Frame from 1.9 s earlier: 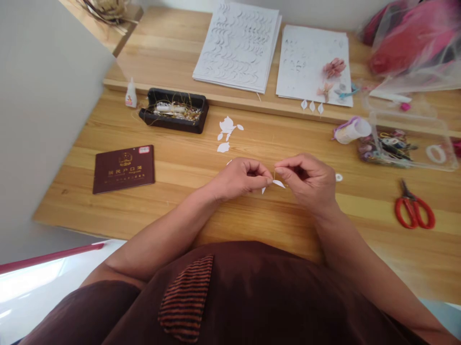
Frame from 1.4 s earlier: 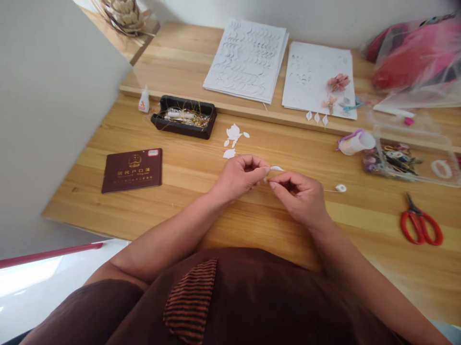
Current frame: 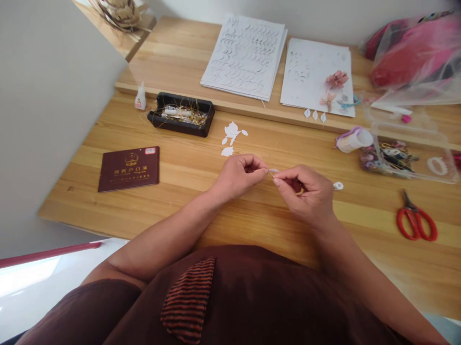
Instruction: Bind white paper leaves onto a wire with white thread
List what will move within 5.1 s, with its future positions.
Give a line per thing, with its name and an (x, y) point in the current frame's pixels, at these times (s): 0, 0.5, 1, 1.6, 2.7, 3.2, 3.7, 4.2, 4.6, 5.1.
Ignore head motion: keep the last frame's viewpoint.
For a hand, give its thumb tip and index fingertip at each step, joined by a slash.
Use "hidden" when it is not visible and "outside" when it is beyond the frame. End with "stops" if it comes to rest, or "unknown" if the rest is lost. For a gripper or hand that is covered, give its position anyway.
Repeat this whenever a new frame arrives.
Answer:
wire with white paper leaves: (272, 171) (275, 186) (270, 168) (275, 184) (272, 176) (278, 181) (269, 166) (272, 175) stops
left hand: (270, 171)/(264, 174) (275, 187)/(269, 188) (270, 169)/(264, 170) (275, 186)/(269, 186) (269, 178)/(268, 180) (279, 181)/(272, 183) (269, 167)/(263, 169) (271, 175)/(267, 177) (272, 173)/(271, 175) (272, 177)/(269, 177)

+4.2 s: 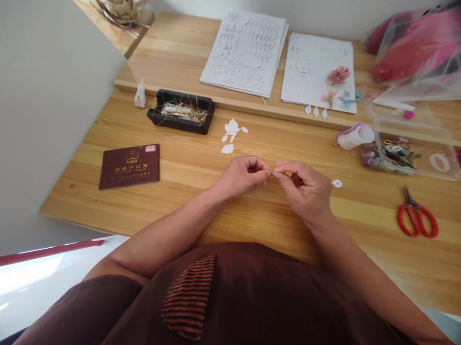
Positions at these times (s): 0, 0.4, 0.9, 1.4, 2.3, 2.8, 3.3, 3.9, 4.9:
wire with white paper leaves: (272, 172) (271, 173) (272, 173) (270, 176) (268, 161) (274, 178) (270, 167) (269, 175) (270, 170)
left hand: (272, 173)/(267, 174) (272, 170)/(271, 172) (272, 174)/(269, 174) (270, 177)/(267, 179) (269, 160)/(261, 165) (272, 177)/(268, 179) (270, 165)/(265, 169) (268, 174)/(266, 175) (269, 170)/(265, 172)
right hand: (277, 173)/(274, 173) (277, 171)/(278, 174) (277, 172)/(277, 174) (275, 175)/(275, 177) (267, 177)/(269, 179) (279, 171)/(280, 173) (269, 177)/(271, 179) (273, 181)/(269, 183) (273, 180)/(271, 182)

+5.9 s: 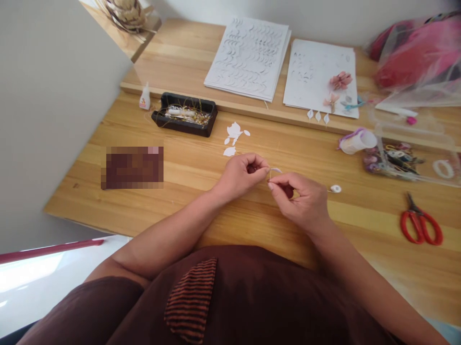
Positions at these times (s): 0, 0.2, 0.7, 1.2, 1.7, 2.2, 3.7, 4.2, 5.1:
wire with white paper leaves: (272, 170) (275, 179) (279, 185) (276, 174) (272, 166) (272, 168) (278, 177) stops
left hand: (271, 171)/(266, 172) (273, 181)/(270, 182) (280, 185)/(273, 186) (280, 174)/(270, 176) (274, 167)/(267, 170) (272, 168)/(265, 171) (283, 176)/(273, 178) (281, 175)/(273, 179) (280, 180)/(275, 177)
right hand: (274, 184)/(271, 187) (280, 181)/(280, 184) (280, 175)/(284, 177) (274, 177)/(279, 179) (271, 182)/(267, 184) (271, 182)/(267, 184) (277, 187)/(290, 157) (275, 183)/(279, 185) (281, 176)/(283, 186)

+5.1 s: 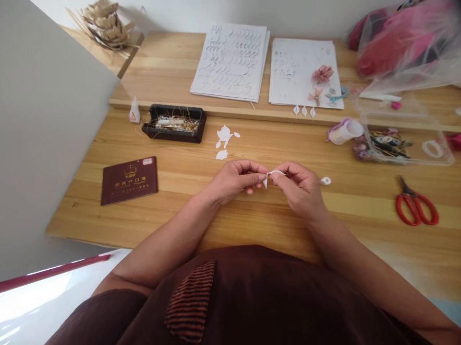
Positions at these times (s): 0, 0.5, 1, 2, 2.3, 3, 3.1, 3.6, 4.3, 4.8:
left hand: (271, 178)/(267, 175) (271, 176)/(266, 176) (267, 176)/(264, 175) (266, 176)/(262, 177) (266, 175)/(262, 177) (264, 170)/(259, 172) (263, 169)/(258, 171) (260, 175)/(259, 175) (271, 181)/(265, 182) (261, 172)/(258, 173)
right hand: (272, 173)/(275, 183) (271, 174)/(276, 184) (271, 174)/(273, 183) (269, 174)/(272, 184) (269, 175)/(272, 184) (265, 175)/(269, 173) (263, 176)/(265, 174) (268, 181)/(263, 183) (266, 175)/(271, 176) (267, 183)/(264, 187)

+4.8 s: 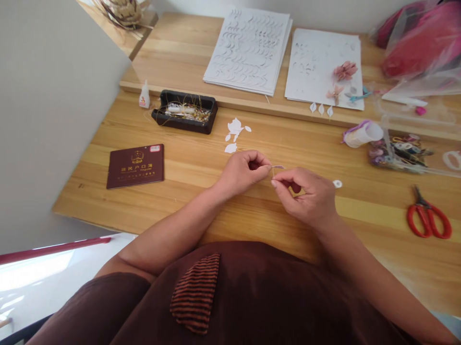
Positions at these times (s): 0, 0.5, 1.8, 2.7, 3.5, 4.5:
wire with white paper leaves: (274, 167) (282, 184) (279, 167) (286, 190) (273, 172) (278, 165)
left hand: (271, 169)/(268, 170) (281, 184)/(276, 184) (282, 170)/(273, 171) (284, 190)/(280, 191) (270, 171)/(270, 173) (282, 165)/(272, 167)
right hand: (277, 181)/(274, 185) (284, 169)/(287, 172) (274, 176)/(277, 180) (287, 171)/(290, 174) (275, 184)/(273, 190) (274, 181)/(281, 187)

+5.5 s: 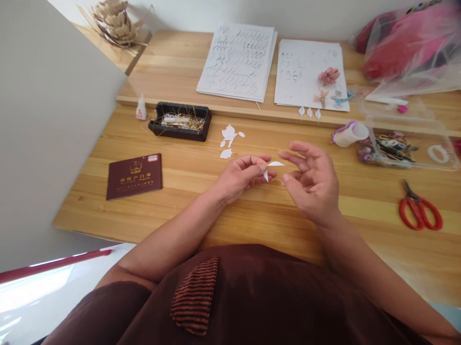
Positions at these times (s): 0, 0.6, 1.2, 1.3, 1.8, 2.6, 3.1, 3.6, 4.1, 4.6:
wire with white paper leaves: (269, 166) (274, 174) stops
left hand: (271, 166)/(262, 169) (274, 173)/(267, 177) (275, 174)/(268, 175) (276, 175)/(268, 175) (277, 179)/(268, 177) (276, 179)/(271, 171) (279, 179)/(268, 175) (276, 178)/(269, 176) stops
right hand: (278, 176)/(288, 147) (272, 177)/(273, 177) (274, 174)/(277, 178) (274, 174)/(277, 177) (275, 175)/(276, 179) (272, 174)/(276, 179) (274, 173)/(277, 177) stops

